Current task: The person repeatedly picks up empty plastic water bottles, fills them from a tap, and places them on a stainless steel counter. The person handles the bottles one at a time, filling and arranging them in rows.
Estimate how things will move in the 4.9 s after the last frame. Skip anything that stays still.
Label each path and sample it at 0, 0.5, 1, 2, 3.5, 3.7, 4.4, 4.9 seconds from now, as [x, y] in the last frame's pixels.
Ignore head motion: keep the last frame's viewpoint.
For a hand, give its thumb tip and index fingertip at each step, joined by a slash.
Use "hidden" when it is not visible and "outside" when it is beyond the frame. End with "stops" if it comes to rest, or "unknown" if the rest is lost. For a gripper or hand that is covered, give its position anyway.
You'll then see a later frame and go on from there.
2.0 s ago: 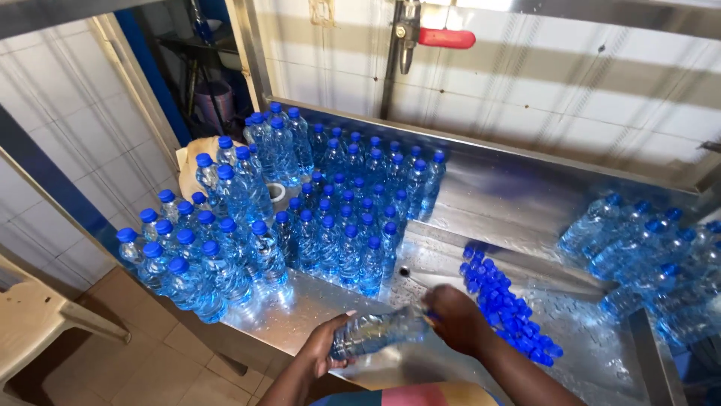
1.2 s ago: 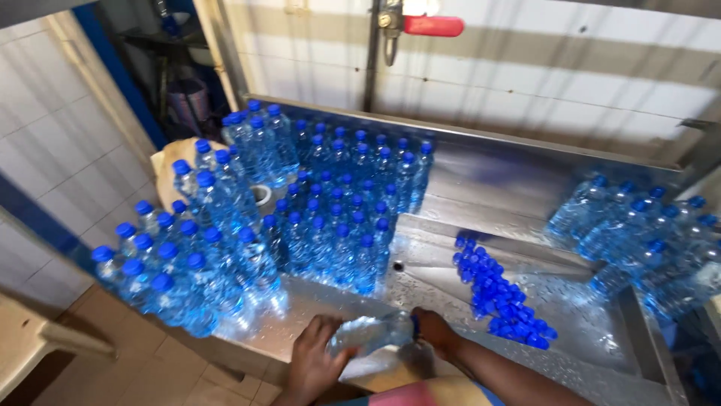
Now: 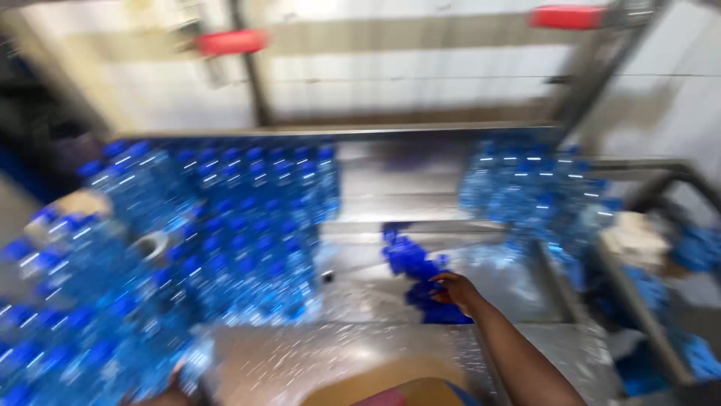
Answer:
clear plastic water bottle: [580, 234] [580, 234] [582, 236] [319, 345] [293, 362] [296, 367] [218, 398] outside
blue bottle cap: hidden hidden hidden [353, 316] hidden [332, 343] [230, 377] outside
left hand: [202, 346]/[161, 352] [284, 316]/[260, 312] [318, 330]/[308, 322] [271, 345]/[284, 337] [253, 356]/[271, 356] [258, 362]/[268, 365] outside/[211, 391] outside
right hand: [446, 280]/[432, 275] [602, 191]/[615, 182] [601, 207]/[604, 210] [368, 292]/[358, 299] [343, 301]/[346, 301] [339, 294]/[342, 303] [265, 338]/[278, 351] [296, 397]/[287, 358]

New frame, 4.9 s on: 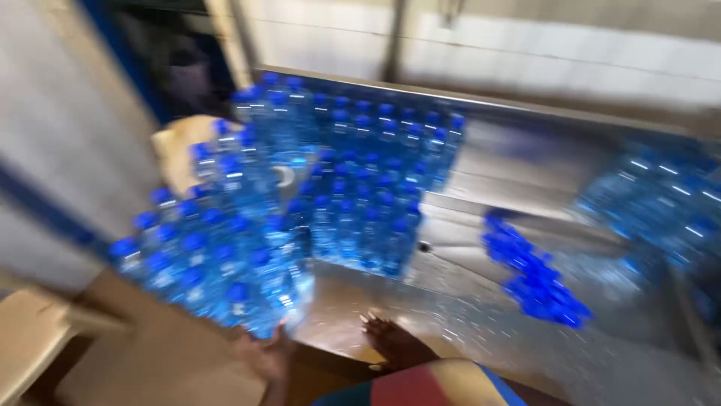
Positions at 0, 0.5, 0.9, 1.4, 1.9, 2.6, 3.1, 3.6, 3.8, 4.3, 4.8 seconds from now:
clear plastic water bottle: [255, 312] [260, 295] stops
clear plastic water bottle: [652, 248] [652, 248] [652, 248] [652, 249] [656, 283] [421, 289] [385, 302] [378, 276] [378, 290] [349, 241] [312, 247]
blue bottle cap: [238, 293] [243, 273] stops
blue bottle cap: hidden hidden hidden hidden hidden [478, 265] [428, 273] [421, 252] [419, 268] [355, 244] [303, 224]
left hand: [277, 318]/[256, 320] [371, 311]/[341, 316] [438, 304]/[416, 281] [453, 310]/[439, 288] [458, 301]/[454, 298] [363, 292]/[373, 290] [348, 293]/[362, 303] [342, 278]/[347, 285] [368, 312]/[350, 284] [317, 267]/[324, 266] [328, 288]/[323, 279]
right hand: [381, 337]/[377, 302] [494, 285]/[489, 282] [556, 255]/[557, 248] [655, 215]/[663, 216] [624, 235]/[628, 242] [459, 267]/[460, 270] [433, 276]/[436, 271] [424, 241]/[431, 265] [417, 256]/[421, 269] [343, 267]/[342, 266] [315, 273]/[323, 239]

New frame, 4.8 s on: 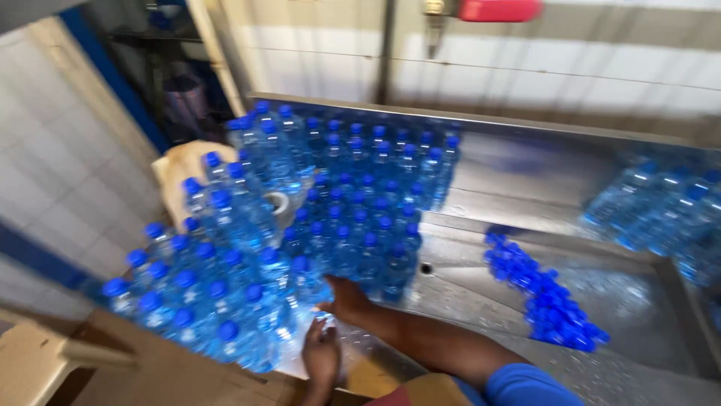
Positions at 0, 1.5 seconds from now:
blue bottle cap: [301, 265] [285, 257]
left hand: [331, 327]/[326, 317] [452, 331]/[450, 332]
right hand: [317, 311]/[324, 273] [676, 191]/[667, 188]

